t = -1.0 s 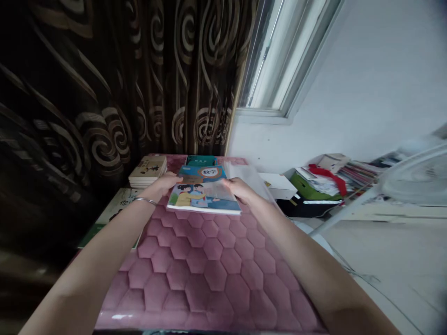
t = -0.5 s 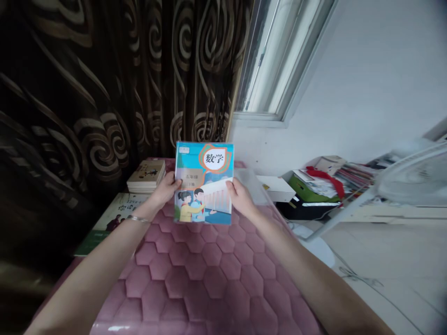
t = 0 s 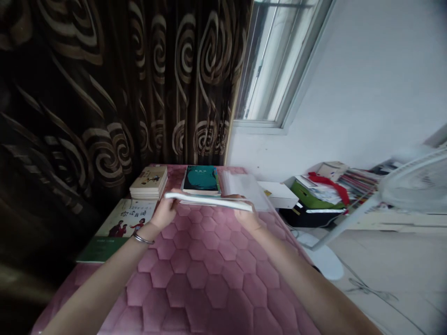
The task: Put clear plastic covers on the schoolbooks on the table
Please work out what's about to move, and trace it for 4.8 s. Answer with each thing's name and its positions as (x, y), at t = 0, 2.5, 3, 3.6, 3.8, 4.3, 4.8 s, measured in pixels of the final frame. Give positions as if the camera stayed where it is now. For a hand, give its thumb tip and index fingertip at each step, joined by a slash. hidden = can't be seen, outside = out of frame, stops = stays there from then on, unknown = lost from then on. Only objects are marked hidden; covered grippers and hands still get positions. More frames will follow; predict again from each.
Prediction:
blue math textbook: (208, 201) (130, 232) (131, 230) (126, 231) (128, 231) (124, 231) (123, 231)
left hand: (180, 199)/(185, 196) (111, 222)/(111, 224) (110, 222)/(110, 223) (87, 252)/(94, 242) (87, 253)/(98, 241) (96, 264)/(100, 247) (94, 264)/(99, 248)

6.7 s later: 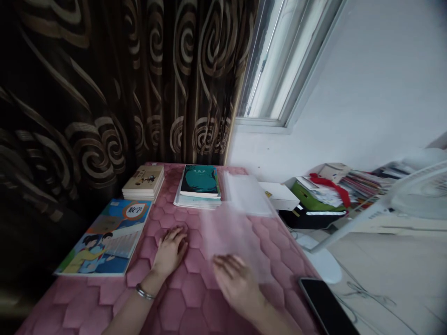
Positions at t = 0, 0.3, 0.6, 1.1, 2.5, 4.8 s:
clear plastic book cover: (234, 244) (220, 259) (219, 262) (218, 262) (210, 265) (196, 258)
left hand: (183, 243)/(187, 237) (179, 241)/(184, 236) (176, 239)/(182, 237) (198, 242)/(200, 247) (150, 249)/(151, 241) (186, 265)/(186, 242)
right hand: (220, 270)/(207, 265) (217, 277)/(211, 269) (241, 243)/(240, 241) (209, 255)/(204, 255) (258, 250)/(258, 248) unknown

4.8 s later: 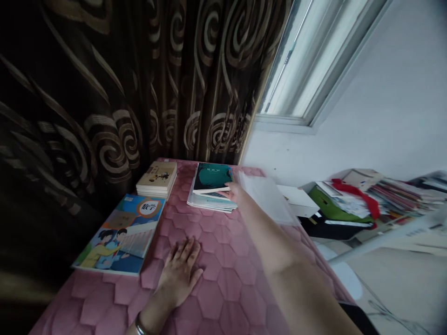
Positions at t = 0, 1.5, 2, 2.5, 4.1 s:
left hand: (199, 269)/(200, 245) (218, 290)/(216, 259) (224, 328)/(220, 265) (224, 333)/(223, 271) (222, 334)/(224, 274)

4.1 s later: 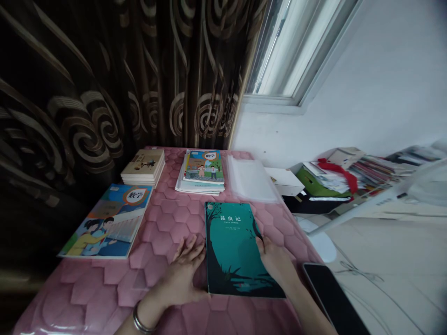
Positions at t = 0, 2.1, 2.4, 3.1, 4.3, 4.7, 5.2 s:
clear plastic book cover: (197, 242) (201, 210) (204, 207) (201, 213) stops
teal paperback book: (237, 247) (221, 271) (204, 279) (201, 276) stops
left hand: (206, 300)/(209, 251) (174, 193)/(175, 195) (190, 183)/(193, 187) (167, 209)/(173, 201) (156, 269)/(162, 250) (164, 310)/(181, 283) (158, 322)/(180, 289)
right hand: (258, 238)/(260, 241) (237, 296)/(231, 295) (211, 300)/(207, 290) unknown

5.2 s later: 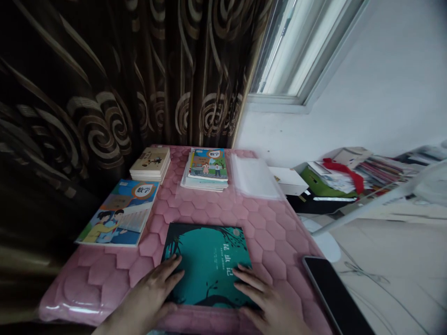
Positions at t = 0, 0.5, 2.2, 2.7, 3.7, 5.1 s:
clear plastic book cover: (207, 206) (207, 206) (209, 194) (206, 190) stops
teal paperback book: (208, 262) (207, 260) (209, 245) (208, 244) (207, 238) (207, 235)
left hand: (166, 303)/(187, 275) (172, 292)/(186, 282) (181, 188)/(180, 193) (180, 197)/(179, 197) (181, 200)/(180, 200) (179, 198)/(175, 199)
right hand: (244, 306)/(229, 286) (242, 305)/(229, 284) (176, 234)/(179, 213) (177, 233)/(179, 213) (182, 225)/(181, 208) (237, 199)/(237, 205)

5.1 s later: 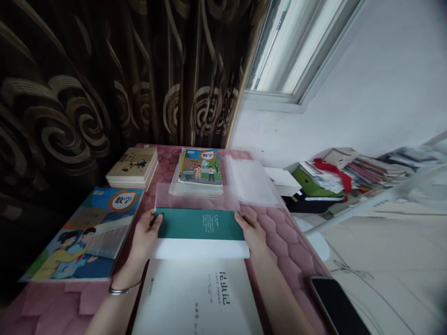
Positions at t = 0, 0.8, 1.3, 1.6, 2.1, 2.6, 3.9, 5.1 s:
clear plastic book cover: (198, 198) (198, 199) (198, 198) (200, 197) (200, 204) stops
teal paperback book: (199, 262) (200, 263) (199, 263) (201, 261) (200, 260) (200, 258) (200, 255) (201, 252)
left hand: (164, 214)/(160, 213) (163, 215)/(159, 214) (162, 215)/(159, 214) (164, 214)/(160, 215) (164, 214)/(161, 215) (165, 215)/(162, 216) (162, 214)/(156, 225) (163, 215)/(160, 223)
right hand: (234, 212)/(234, 219) (236, 214)/(235, 214) (237, 212)/(238, 223) (236, 215)/(235, 220) (235, 215)/(240, 228) (233, 218)/(234, 226) (236, 219)/(241, 233) (239, 223)/(239, 231)

